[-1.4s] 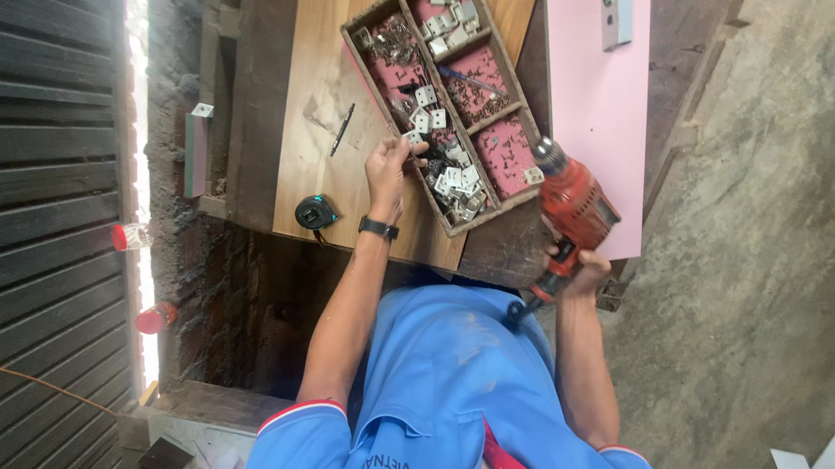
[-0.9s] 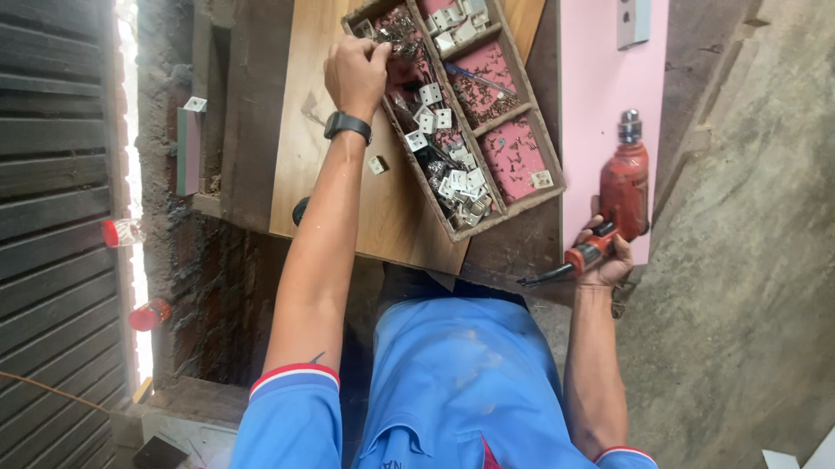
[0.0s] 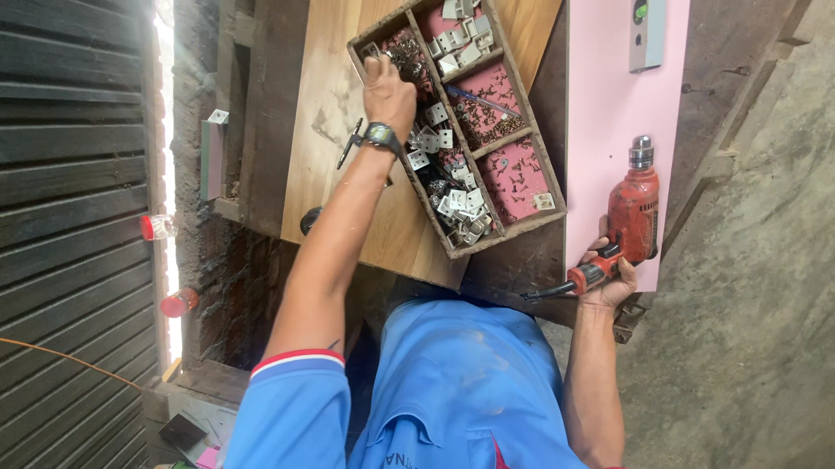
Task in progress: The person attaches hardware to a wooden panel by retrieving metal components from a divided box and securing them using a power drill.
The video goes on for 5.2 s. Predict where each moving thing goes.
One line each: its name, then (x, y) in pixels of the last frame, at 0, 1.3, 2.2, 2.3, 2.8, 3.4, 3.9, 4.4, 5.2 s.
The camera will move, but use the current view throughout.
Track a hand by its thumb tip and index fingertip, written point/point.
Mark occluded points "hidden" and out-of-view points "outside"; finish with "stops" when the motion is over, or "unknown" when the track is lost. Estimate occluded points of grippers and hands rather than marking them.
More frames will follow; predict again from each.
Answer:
red power drill: (633, 219) (623, 248) (336, 277) (299, 295) (249, 321) (277, 309) (320, 260) (268, 299) (326, 291)
thin twist drill bit: hidden hidden (205, 211) hidden hidden hidden hidden hidden (209, 267)
left hand: (396, 100)/(394, 107) (418, 100)/(411, 91) (208, 211)/(225, 220) (179, 220)/(207, 235) (115, 252)/(156, 266) (148, 236)/(180, 235) (188, 250)/(214, 220) (152, 264)/(198, 267) (145, 263)/(140, 242)
right hand: (622, 260)/(615, 222) (609, 301)/(612, 252) (389, 329)/(370, 271) (346, 357)/(320, 293) (306, 374)/(270, 320) (300, 387)/(273, 332) (390, 298)/(357, 237) (324, 355)/(282, 306) (383, 344)/(312, 297)

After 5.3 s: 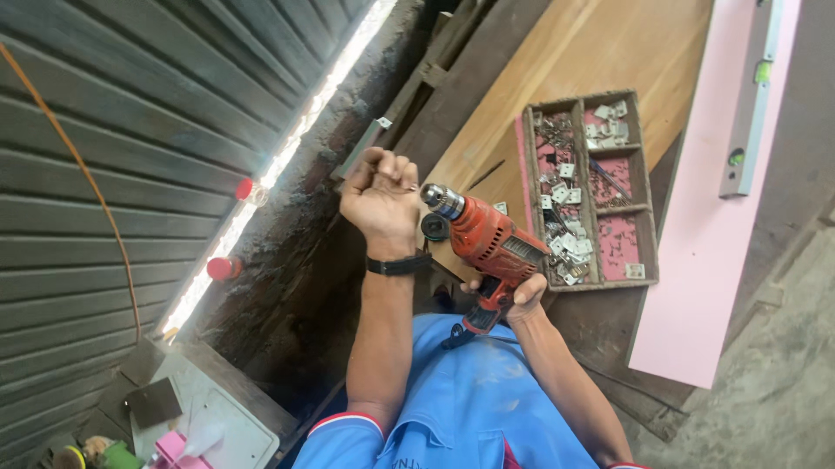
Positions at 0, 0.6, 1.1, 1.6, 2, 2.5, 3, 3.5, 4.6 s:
red power drill: (493, 242) (480, 246) (458, 252) (459, 250) (465, 245) (467, 255) (430, 191) (341, 107) (338, 113)
thin twist drill bit: (411, 189) (385, 197) hidden hidden hidden (373, 195) (340, 153) hidden hidden
left hand: (368, 166)/(376, 154) (359, 178)/(363, 156) (337, 191)/(370, 198) (333, 199)/(366, 199) (349, 186)/(382, 185) (421, 203)/(433, 219) (373, 155)/(406, 144) (384, 168)/(376, 156) (380, 165)/(376, 154)
right hand: (526, 310)/(487, 247) (514, 305)/(477, 245) (496, 304)/(461, 252) (491, 305)/(463, 251) (489, 296)/(470, 246) (495, 309)/(467, 262) (419, 231)/(431, 187) (345, 141)/(349, 100) (345, 134)/(348, 98)

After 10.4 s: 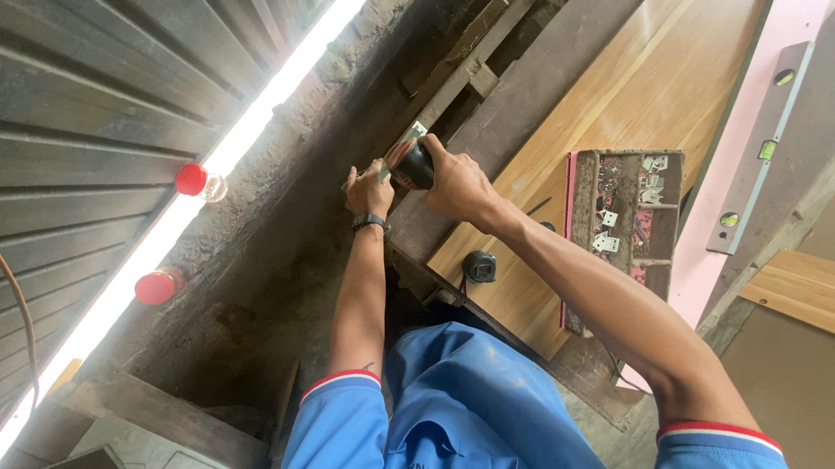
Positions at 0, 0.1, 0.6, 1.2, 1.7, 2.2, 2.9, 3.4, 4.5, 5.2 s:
red power drill: (412, 164) (414, 165) (412, 166) (410, 167) (409, 165) (411, 161) (566, 207) (572, 254) (410, 164) (408, 161)
thin twist drill bit: hidden hidden hidden hidden hidden hidden (469, 153) (506, 182) hidden hidden
right hand: (436, 196)/(420, 148) (437, 198)/(421, 147) (433, 199)/(420, 150) (433, 199)/(418, 149) (428, 197)/(419, 148) (430, 194)/(418, 146) (564, 256)/(581, 205) (558, 297)/(587, 259) (424, 196)/(421, 150) (422, 198)/(420, 151)

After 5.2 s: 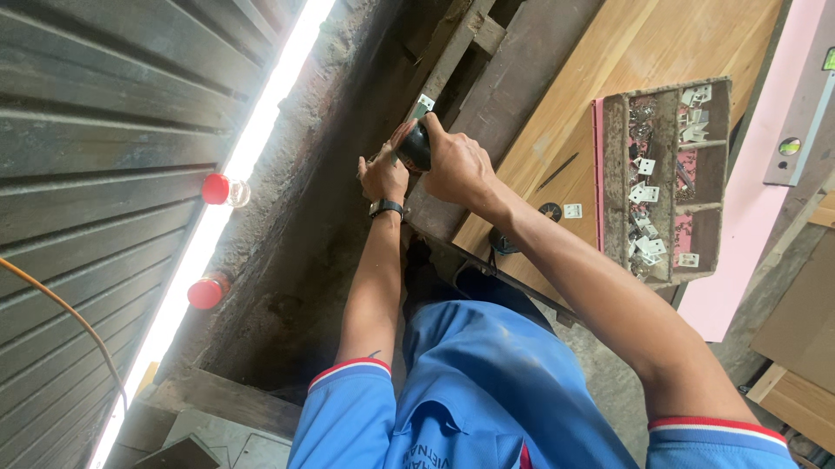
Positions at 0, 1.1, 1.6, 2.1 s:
red power drill: (414, 145) (635, 226) (639, 266) (653, 268)
thin twist drill bit: hidden (576, 127) (615, 194) (621, 196)
left hand: (391, 157)/(391, 141) (538, 122)/(557, 113) (595, 166)/(606, 190) (620, 171)/(617, 208)
right hand: (433, 181)/(424, 132) (629, 281)/(635, 233) (648, 324)/(639, 274) (649, 326)/(649, 274)

